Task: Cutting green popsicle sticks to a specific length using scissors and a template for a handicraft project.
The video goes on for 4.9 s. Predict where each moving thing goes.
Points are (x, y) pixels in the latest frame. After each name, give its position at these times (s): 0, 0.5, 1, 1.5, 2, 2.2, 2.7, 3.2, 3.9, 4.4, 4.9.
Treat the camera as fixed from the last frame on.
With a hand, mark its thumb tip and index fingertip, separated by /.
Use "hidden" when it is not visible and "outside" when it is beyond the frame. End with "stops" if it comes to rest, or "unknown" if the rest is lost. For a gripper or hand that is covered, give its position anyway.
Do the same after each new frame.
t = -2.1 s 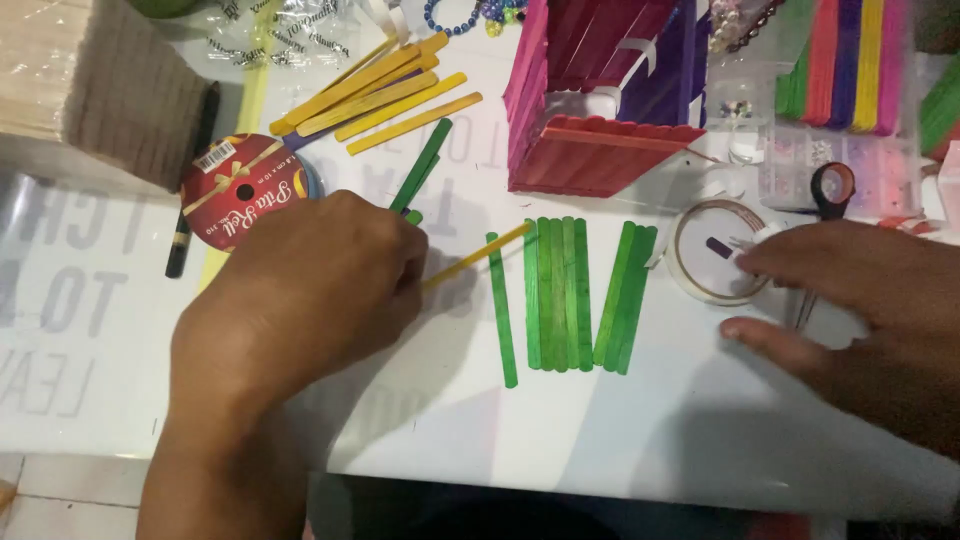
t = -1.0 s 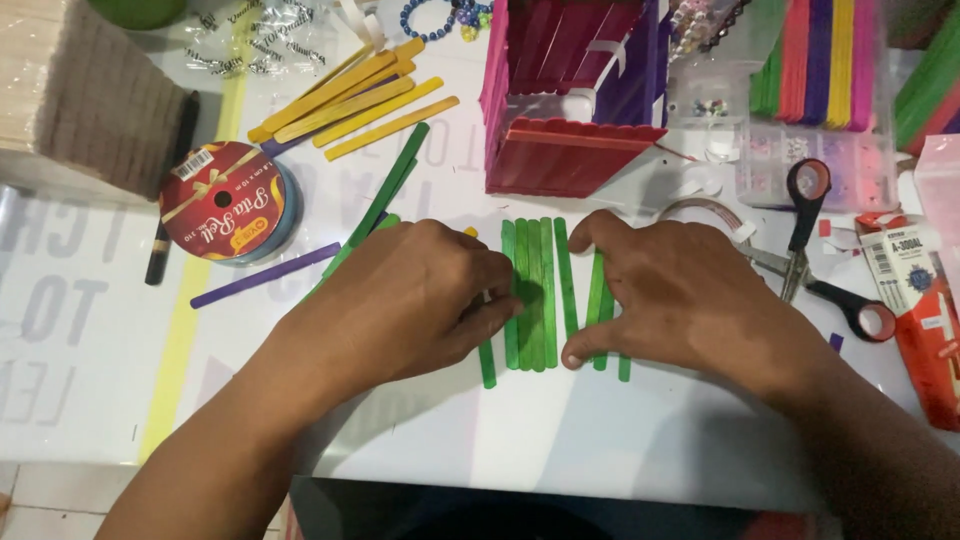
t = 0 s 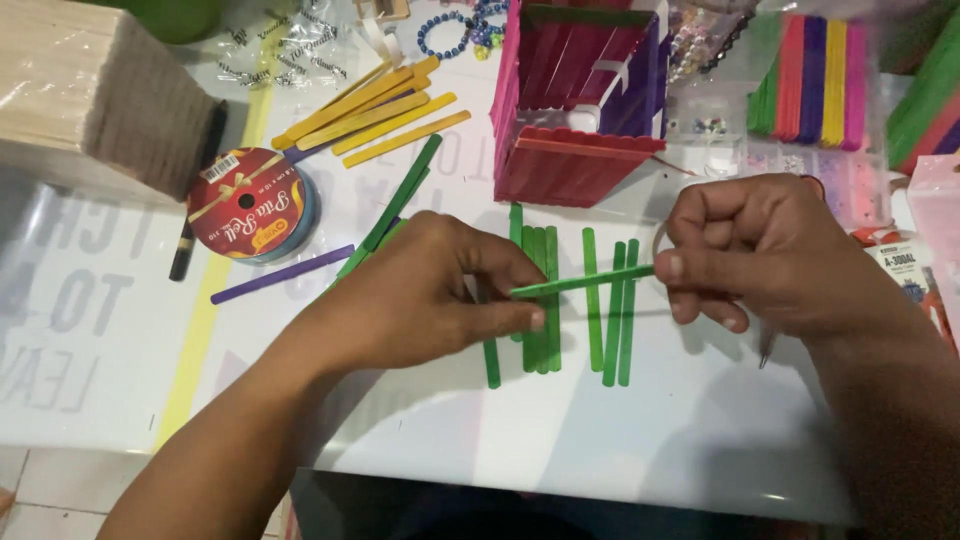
scissors with black and red handles: (768, 342) (768, 342) (768, 342) (768, 342) (768, 342) (768, 342) (768, 342) (768, 342) (768, 342) (817, 272) (804, 280)
green popsicle stick: (586, 280) (597, 223) (616, 241) (633, 301) (621, 306) (616, 309) (603, 289) (599, 274) (605, 272) (602, 269) (610, 274)
left hand: (538, 321)/(547, 310) (508, 233)/(527, 239) (505, 266)/(531, 260) (597, 408)/(593, 402) (590, 410)/(615, 231) (581, 405)/(621, 227) (566, 390)/(603, 204) (564, 374)/(594, 182) (567, 373)/(602, 181) (567, 371)/(603, 180) (582, 376)/(608, 183)
right hand: (653, 267)/(685, 280) (691, 220)/(667, 210) (728, 233)/(709, 246) (664, 215)/(661, 227) (635, 261)/(637, 261) (633, 269)/(632, 256) (649, 307)/(631, 274) (832, 353)/(826, 228) (831, 327)/(788, 192) (853, 325)/(796, 215) (870, 302)/(822, 237)

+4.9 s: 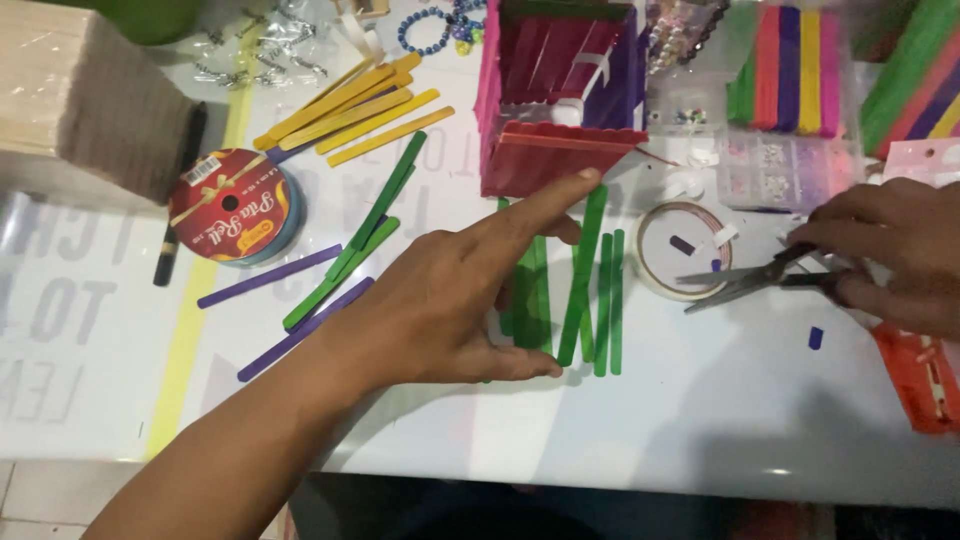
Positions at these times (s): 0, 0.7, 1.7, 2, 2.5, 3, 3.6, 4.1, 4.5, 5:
scissors with black and red handles: (774, 273) (828, 299) (685, 336) (677, 335) (681, 328) (679, 330) (669, 327) (671, 321) (676, 277) (676, 278)
green popsicle stick: (582, 274) (564, 261) (550, 283) (555, 289) (559, 289) (559, 288) (560, 288) (562, 286) (557, 223) (560, 215)
left hand: (559, 376)/(575, 184) (540, 367)/(551, 167) (514, 369)/(549, 191) (516, 371)/(556, 197) (517, 372)/(558, 200) (515, 367)/(557, 199) (514, 367)/(558, 201) (512, 366)/(563, 198) (509, 328)/(450, 64) (515, 270)/(553, 243)
right hand: (843, 291)/(796, 229) (875, 322)/(838, 289) (785, 411)/(713, 312) (757, 403)/(705, 313) (758, 398)/(705, 309) (755, 396)/(702, 313) (756, 397)/(698, 305) (757, 386)/(702, 306) (742, 327)/(687, 251) (725, 328)/(677, 261)

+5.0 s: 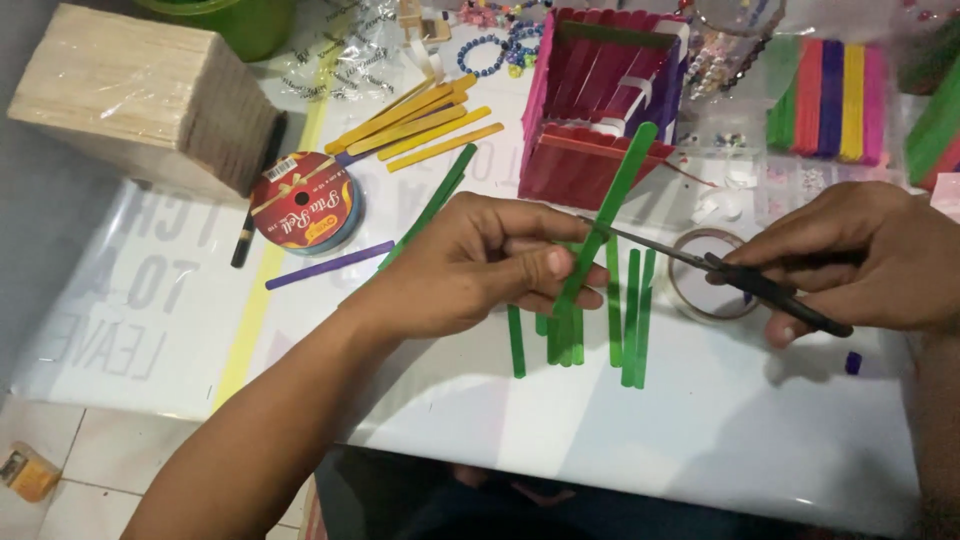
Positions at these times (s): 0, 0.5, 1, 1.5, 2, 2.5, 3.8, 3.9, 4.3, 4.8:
scissors with black and red handles: (715, 268) (692, 279) (697, 291) (701, 292) (704, 289) (708, 286) (712, 307) stops
green popsicle stick: (605, 220) (577, 226) (587, 236) (593, 237) (596, 230) (598, 228) (593, 272) stops
left hand: (566, 260)/(600, 241) (557, 256)/(570, 247) (565, 257)/(582, 254) (571, 256)/(590, 249) (572, 255)/(590, 247) (573, 248)/(593, 247) (568, 381)/(590, 165) stops
right hand: (761, 341)/(715, 274) (731, 351)/(689, 279) (740, 360)/(693, 284) (740, 369)/(689, 295) (742, 367)/(688, 296) (744, 362)/(695, 296) (768, 375)/(710, 312) stops

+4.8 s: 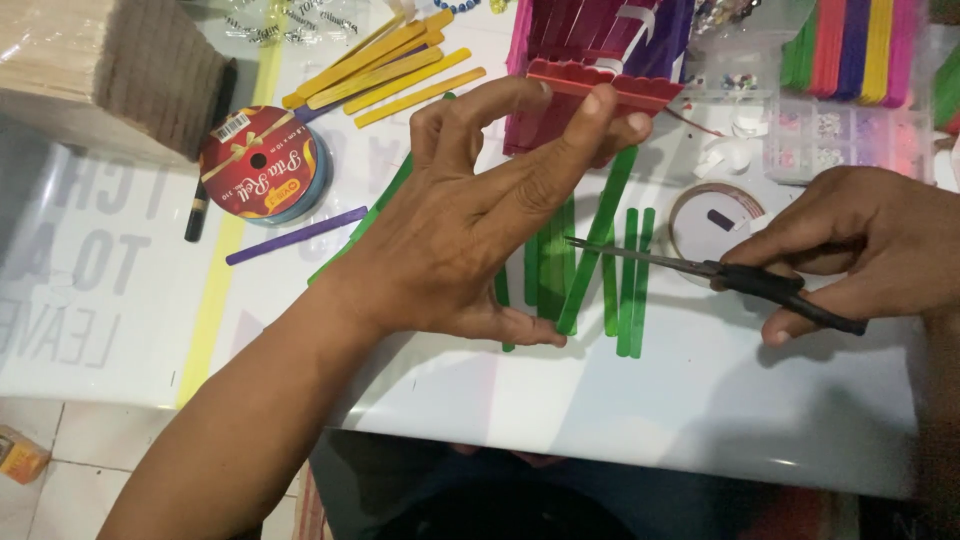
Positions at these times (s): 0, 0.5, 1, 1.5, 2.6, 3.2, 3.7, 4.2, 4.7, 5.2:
scissors with black and red handles: (715, 272) (715, 272) (714, 272) (712, 272) (722, 279) (715, 282) (706, 284) (697, 288) stops
green popsicle stick: (597, 240) (597, 239) (597, 239) (597, 238) (595, 251) (599, 255) (605, 255) (606, 259) stops
left hand: (565, 362)/(592, 115) (572, 356)/(592, 119) (574, 351)/(596, 123) (578, 355)/(595, 120) (562, 370)/(620, 140) (571, 377)/(615, 135) (578, 376)/(634, 154) (577, 381)/(629, 155) (571, 381)/(620, 142) (576, 380)/(620, 146)
right hand: (772, 345)/(712, 279) (770, 343)/(708, 279) (767, 345)/(707, 282) (772, 349)/(710, 280) (779, 353)/(714, 280) (771, 358)/(711, 288) (761, 367)/(699, 292) (754, 372)/(688, 296) (755, 380)/(683, 297) (756, 380)/(700, 305)

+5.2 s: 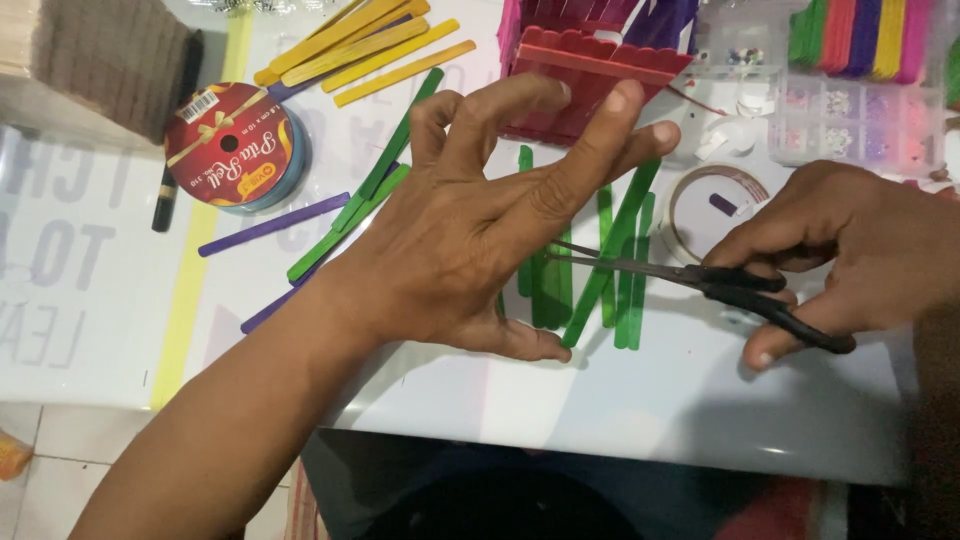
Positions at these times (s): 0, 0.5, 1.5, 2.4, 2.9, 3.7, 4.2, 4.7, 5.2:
scissors with black and red handles: (693, 278) (692, 277) (686, 288) (685, 294) (688, 291) (674, 308) (680, 308) (699, 307) (815, 190)
green popsicle stick: (609, 255) (614, 262) (615, 268) (626, 283) (629, 282) (626, 299) (629, 303) (616, 340) (574, 302)
left hand: (575, 382)/(625, 123) (576, 385)/(626, 135) (579, 398)/(640, 145) (594, 407)/(659, 171) (597, 404)/(655, 167) (587, 423)/(667, 178) (592, 420)/(677, 189) (587, 401)/(619, 111) (532, 190)/(549, 166)
right hand: (759, 371)/(701, 293) (739, 347)/(718, 306) (726, 380)/(699, 325) (733, 386)/(698, 318) (733, 378)/(707, 319) (737, 426)/(676, 336) (725, 399)/(698, 334) (777, 427)/(689, 328) (828, 281)/(850, 190)

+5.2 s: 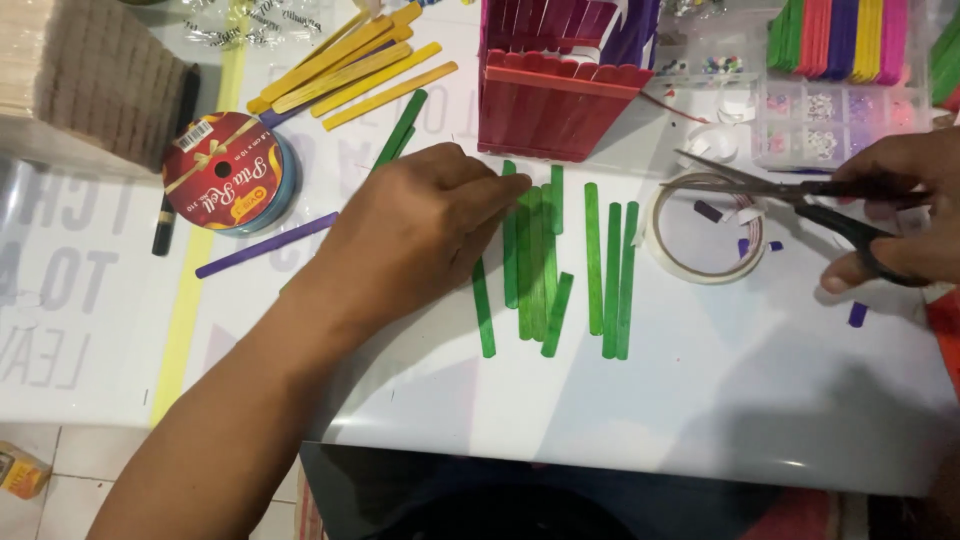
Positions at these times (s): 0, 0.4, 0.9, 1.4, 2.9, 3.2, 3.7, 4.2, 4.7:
scissors with black and red handles: (797, 197) (782, 183) (730, 149) stops
green popsicle stick: (557, 315) (557, 315) (557, 315) (552, 339) (569, 291) (571, 295) (563, 307) (559, 272) (554, 226)
short green popsicle stick piece: (557, 199) (557, 199) (557, 199) (557, 199) (588, 291) (578, 276) (570, 294) (562, 261) (562, 227)
left hand: (508, 208)/(523, 183) (487, 164)/(471, 174) (490, 168)/(451, 200) (517, 200)/(473, 230) (569, 273)/(591, 233) (572, 273)/(574, 257) (573, 288)/(576, 267) (557, 248)/(578, 202) (544, 245)/(535, 202)
right hand: (820, 286)/(838, 194) (793, 279)/(841, 161) (579, 356)/(569, 257) (564, 324)/(564, 298) (599, 277)/(607, 239) (580, 269)/(594, 222) (580, 274)/(591, 249) (611, 229)/(599, 183) (587, 252)/(585, 229)

